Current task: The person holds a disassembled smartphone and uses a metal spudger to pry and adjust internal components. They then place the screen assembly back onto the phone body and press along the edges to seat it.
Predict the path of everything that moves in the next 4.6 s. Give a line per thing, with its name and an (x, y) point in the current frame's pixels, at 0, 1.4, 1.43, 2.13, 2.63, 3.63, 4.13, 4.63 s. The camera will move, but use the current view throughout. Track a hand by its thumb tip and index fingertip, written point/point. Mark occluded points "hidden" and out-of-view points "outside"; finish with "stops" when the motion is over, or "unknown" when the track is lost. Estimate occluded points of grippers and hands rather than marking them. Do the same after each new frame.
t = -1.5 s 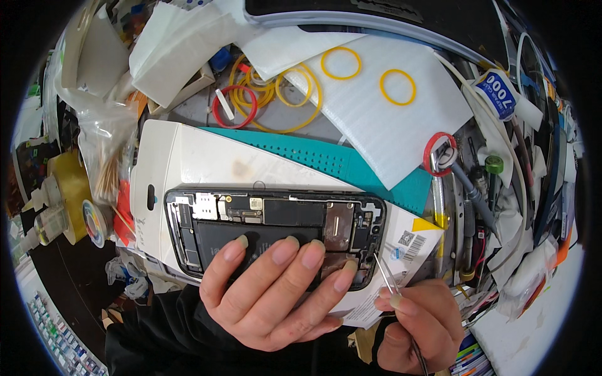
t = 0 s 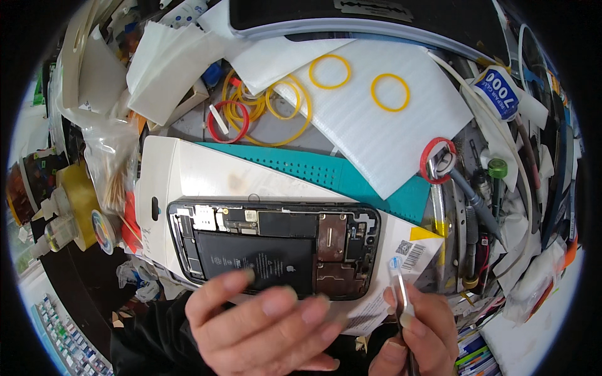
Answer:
metal tweezers (spudger tool): (405, 324) (395, 315) stops
left hand: (329, 366)/(331, 323) (327, 352)/(322, 292) (327, 353)/(322, 292) (325, 350)/(322, 293) (325, 350)/(322, 293) (327, 351)/(324, 294) stops
right hand: (380, 344)/(395, 317) (387, 329)/(395, 308) stops

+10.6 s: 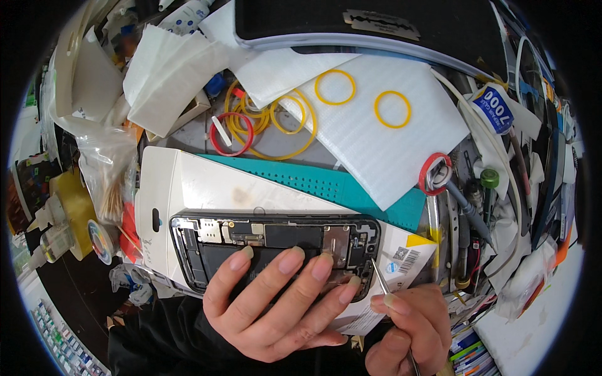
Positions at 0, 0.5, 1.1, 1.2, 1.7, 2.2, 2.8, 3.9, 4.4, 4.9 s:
metal tweezers (spudger tool): (398, 318) (396, 318) (425, 333) (438, 330) outside (561, 115) hidden hidden hidden hidden
black phone screen assembly: hidden hidden hidden hidden outside outside outside outside hidden (461, 45)
left hand: (346, 337)/(344, 280) (345, 337)/(344, 279) (344, 337)/(349, 277) (342, 337)/(349, 277) (244, 342)/(241, 342) (220, 335)/(192, 325) (250, 323)/(211, 258) (255, 322)/(229, 271) (259, 322)/(233, 273) unknown
right hand: (393, 328)/(394, 301) (392, 323)/(393, 302) (412, 349)/(436, 302) (427, 344)/(450, 301) (514, 367)/(491, 329) (542, 117)/(538, 76) unknown

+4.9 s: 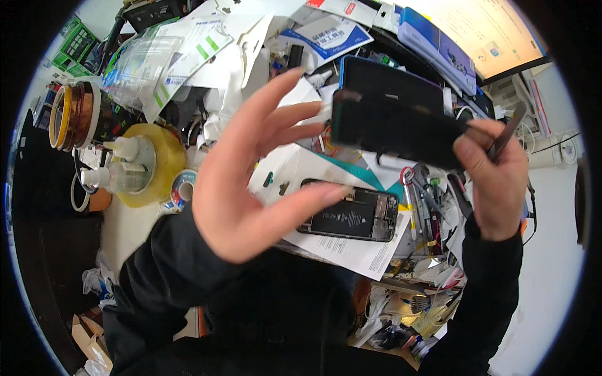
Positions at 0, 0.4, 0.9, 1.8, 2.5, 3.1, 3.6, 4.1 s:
metal tweezers (spudger tool): (503, 137) (453, 177) (431, 182) (429, 192) (364, 273) (364, 267) (345, 271) (332, 281)
black phone screen assembly: (406, 131) (378, 172) (361, 173) (358, 176) (360, 173) (355, 175) (358, 185) (353, 200)
left hand: (331, 195)/(295, 75) (340, 180)/(349, 154) (335, 185)/(343, 164) (339, 187)/(348, 169) (336, 184)/(343, 166) (333, 188)/(349, 160) (327, 192)/(348, 166) (322, 195)/(344, 176)
right hand: (455, 143)/(461, 116) (408, 186)/(417, 168) (405, 189)/(411, 172) (414, 197)/(416, 175) (361, 240)/(358, 226) (368, 233)/(357, 220) (357, 244)/(345, 223) (337, 247)/(332, 230)

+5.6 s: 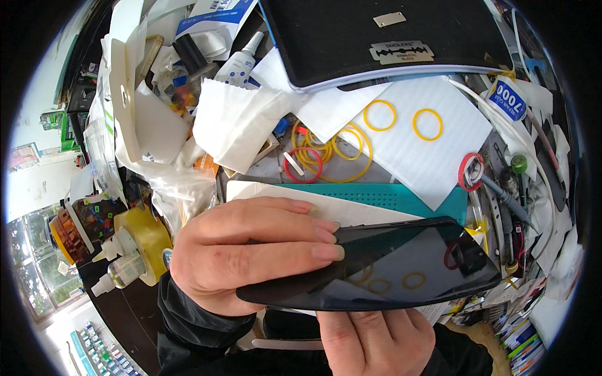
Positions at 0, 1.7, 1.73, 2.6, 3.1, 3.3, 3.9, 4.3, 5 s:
metal tweezers (spudger tool): (303, 345) (302, 340) (302, 340) (302, 339) (302, 339) (302, 339) (314, 335) (320, 331) (306, 335)

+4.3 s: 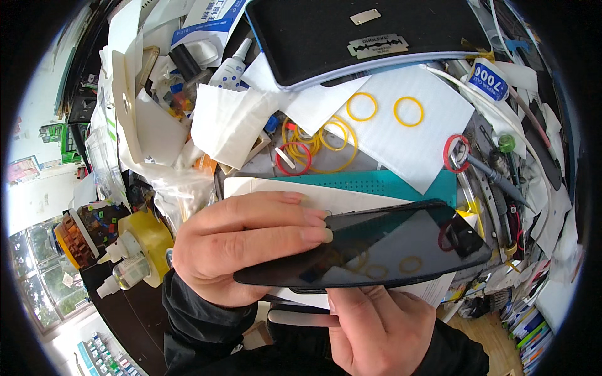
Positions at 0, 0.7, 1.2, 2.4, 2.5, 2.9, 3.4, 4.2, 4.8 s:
metal tweezers (spudger tool): (320, 321) (305, 325) (337, 306) (340, 309) (331, 335) (326, 339) (325, 333) (328, 328) (328, 325)
left hand: (312, 261)/(318, 232) (313, 258)/(322, 229) (315, 255)/(324, 229) (316, 254)/(321, 226) (316, 253)/(322, 223) (314, 251)/(322, 223) (315, 251)/(322, 231) (311, 259)/(327, 232) (312, 253)/(332, 228)
right hand: (335, 297)/(329, 268) (340, 304)/(329, 281) (351, 283)/(359, 258) (359, 289)/(357, 263) (355, 298)/(345, 274) (340, 296)/(343, 281) (341, 290)/(341, 275) (344, 284)/(341, 266) (357, 277)/(350, 263)

